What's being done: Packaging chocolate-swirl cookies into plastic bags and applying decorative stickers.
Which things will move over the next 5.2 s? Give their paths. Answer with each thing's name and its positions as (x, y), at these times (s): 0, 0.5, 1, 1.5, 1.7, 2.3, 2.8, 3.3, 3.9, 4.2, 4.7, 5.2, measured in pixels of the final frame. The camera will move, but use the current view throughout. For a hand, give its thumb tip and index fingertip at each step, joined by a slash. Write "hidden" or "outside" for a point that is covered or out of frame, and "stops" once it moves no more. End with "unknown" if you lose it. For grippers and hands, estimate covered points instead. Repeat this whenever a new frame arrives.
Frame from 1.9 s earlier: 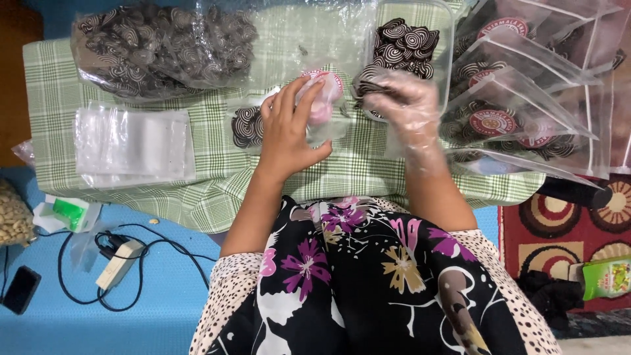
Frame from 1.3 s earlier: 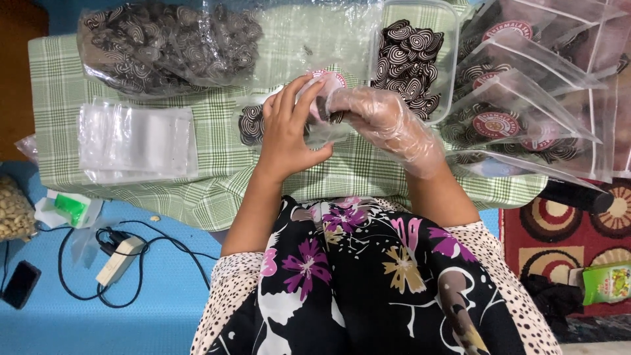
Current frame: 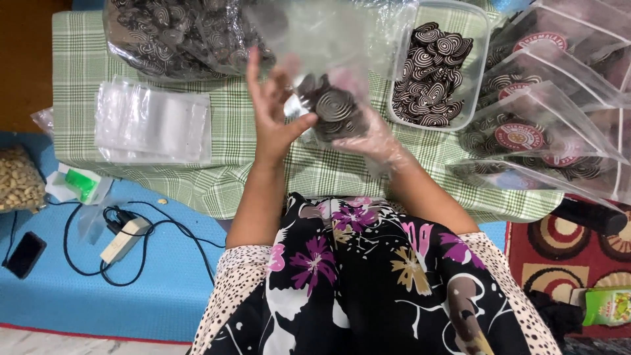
small clear zip bag of swirl cookies: (323, 97) (316, 80) (332, 75) (321, 72) (319, 75) (351, 95) (350, 105) (347, 119) (341, 121) (346, 125) (349, 126) (355, 123)
left hand: (314, 120)/(254, 56) (327, 101)/(302, 70) (348, 125)/(312, 70) (337, 121)/(332, 98) (335, 119)/(333, 101) (348, 137)/(341, 118) (353, 136)/(346, 114) (349, 136)/(342, 113) (337, 136)/(335, 111) (339, 143)/(339, 117) (341, 147)/(344, 113) (344, 150)/(348, 113)
right hand: (348, 107)/(324, 105) (334, 151)/(356, 74) (336, 127)/(350, 101) (352, 139)/(345, 125) (349, 134)/(342, 124) (345, 128)/(366, 89) (346, 125)/(360, 109) (368, 113)/(384, 77) (421, 87)/(418, 61) (399, 75)/(403, 98) (413, 86)/(406, 88) (443, 84)/(450, 60)

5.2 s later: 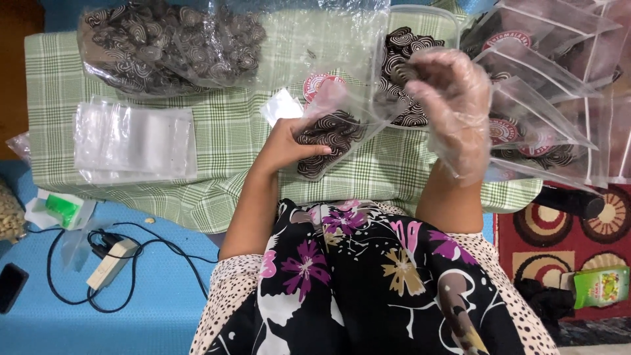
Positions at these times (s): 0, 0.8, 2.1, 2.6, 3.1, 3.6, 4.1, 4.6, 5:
small clear zip bag of swirl cookies: (333, 128) (334, 124) (334, 124) (333, 124) (348, 120) (389, 113) (396, 111) (382, 97) (382, 97)
few chocolate-swirl cookies: (404, 74) (350, 113) hidden hidden hidden hidden hidden hidden hidden
left hand: (325, 155)/(326, 119) (329, 153)/(324, 130) (344, 141)/(336, 122) (338, 147)/(333, 117) (321, 136)/(318, 123) (300, 109)/(302, 97) (293, 107)/(277, 88) (291, 109)/(280, 90) (291, 110)/(285, 97)
right hand: (408, 86)/(412, 63) (373, 96)/(358, 92) (428, 83)/(411, 61) (376, 118)/(361, 115) (405, 114)/(385, 104) (442, 114)/(430, 101) (437, 107)/(438, 88) (374, 116)/(374, 120) (330, 106)/(323, 79)

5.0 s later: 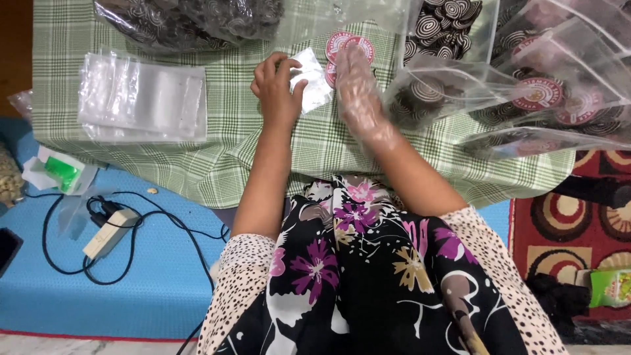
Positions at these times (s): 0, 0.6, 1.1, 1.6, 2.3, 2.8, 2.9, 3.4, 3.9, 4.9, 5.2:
round red logo sticker: (359, 50) (352, 46) (341, 52) (311, 65) (316, 73) (318, 73) (321, 65) (317, 59) (324, 56) (324, 37) (321, 39)
left hand: (304, 85)/(298, 70) (295, 74)/(291, 57) (292, 79)/(302, 77) (305, 72)/(307, 72) (311, 76)/(311, 82) (315, 82)/(305, 78) (312, 82)/(295, 73) (298, 66)/(247, 42) (310, 66)/(273, 28) (286, 53)/(285, 67) (289, 55)/(288, 70)
right hand: (348, 82)/(342, 51) (353, 62)/(350, 44) (348, 54)/(347, 52) (313, 85)/(317, 80) (348, 101)/(344, 91) (326, 85)/(331, 69) (325, 84)/(329, 69) (320, 68)/(321, 61) (320, 68)/(320, 64) (335, 59)/(340, 58) (331, 61)/(337, 64)

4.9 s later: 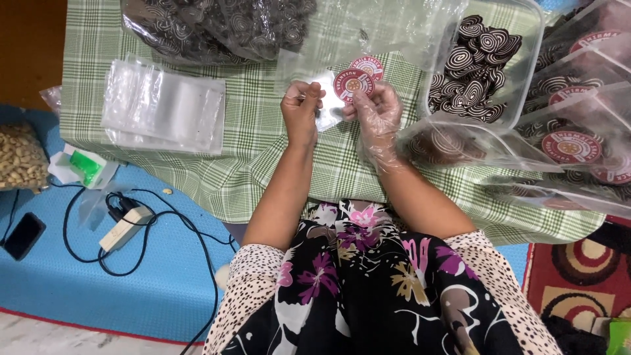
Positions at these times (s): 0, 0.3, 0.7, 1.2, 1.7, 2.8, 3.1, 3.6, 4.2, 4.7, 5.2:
round red logo sticker: (353, 86) (349, 88) (347, 90) (353, 89) (356, 86) (336, 91) (343, 90) (334, 86) stops
left hand: (315, 81)/(313, 93) (318, 83)/(315, 96) (322, 85)/(318, 94) (321, 85)/(317, 93) (321, 84)/(318, 92) (339, 91)/(332, 92) (343, 92)/(337, 100) (331, 85)/(333, 103) (339, 92)/(341, 93) (319, 88)/(304, 67) (327, 90)/(316, 70)
right hand: (360, 91)/(365, 90) (356, 93)/(361, 95) (352, 95)/(360, 99) (357, 93)/(363, 98) (357, 94)/(363, 97) (350, 94)/(357, 94) (356, 90)/(361, 86) (347, 96)/(351, 94) (355, 94)/(357, 84) (349, 98)/(352, 88) (351, 95)/(352, 88)

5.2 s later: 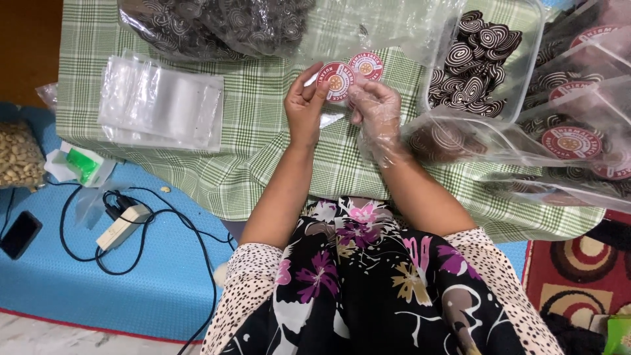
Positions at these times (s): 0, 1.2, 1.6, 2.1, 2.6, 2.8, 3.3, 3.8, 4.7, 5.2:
round red logo sticker: (335, 81) (332, 81) (331, 81) (329, 80) (326, 79) (325, 78) (321, 77) (321, 78) (322, 79) (326, 82)
right hand: (351, 91)/(353, 83) (347, 88)/(358, 81) (344, 88)/(355, 82) (341, 89)/(353, 83) (340, 91)/(352, 85) (340, 88)/(352, 81) (339, 92)/(349, 81) (338, 95)/(347, 80) (343, 93)/(350, 79) (337, 90)/(360, 83)

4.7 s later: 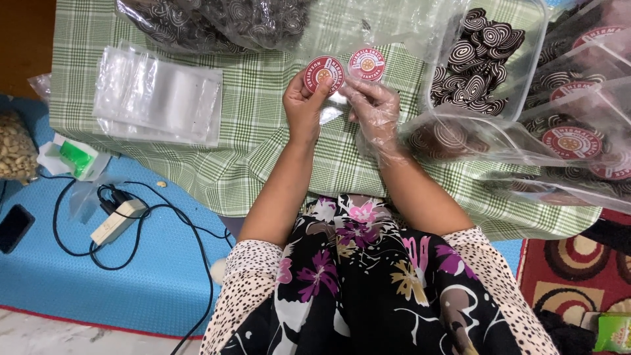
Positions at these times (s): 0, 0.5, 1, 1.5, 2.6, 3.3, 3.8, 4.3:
small clear zip bag of swirl cookies: (457, 136) (457, 136) (457, 136) (457, 136) (457, 136) (473, 132) (466, 112) (461, 114)
round red logo sticker: (323, 76) (327, 79) (326, 81) (337, 91) (582, 140) (554, 147) (533, 103) (491, 114)
left hand: (329, 77)/(314, 65) (331, 80)/(316, 66) (307, 73)/(310, 72) (311, 76)/(315, 74) (429, 160)/(442, 97) (450, 161)/(456, 111) (430, 149)/(441, 101) (428, 149)/(436, 99)
right hand: (344, 91)/(352, 76) (338, 88)/(362, 81) (339, 92)/(345, 90) (346, 99)/(348, 100) outside (593, 136)/(571, 130) (616, 41)/(558, 76) (518, 105)/(493, 93)

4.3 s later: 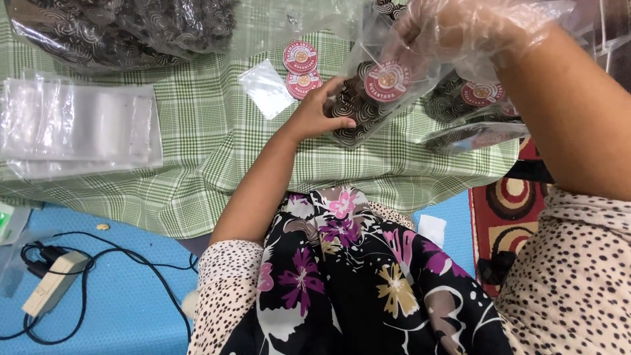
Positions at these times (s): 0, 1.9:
small clear zip bag of swirl cookies: (373, 89) (340, 76)
round red logo sticker: (387, 81) (345, 86)
left hand: (352, 128)/(348, 79) (336, 103)/(329, 76)

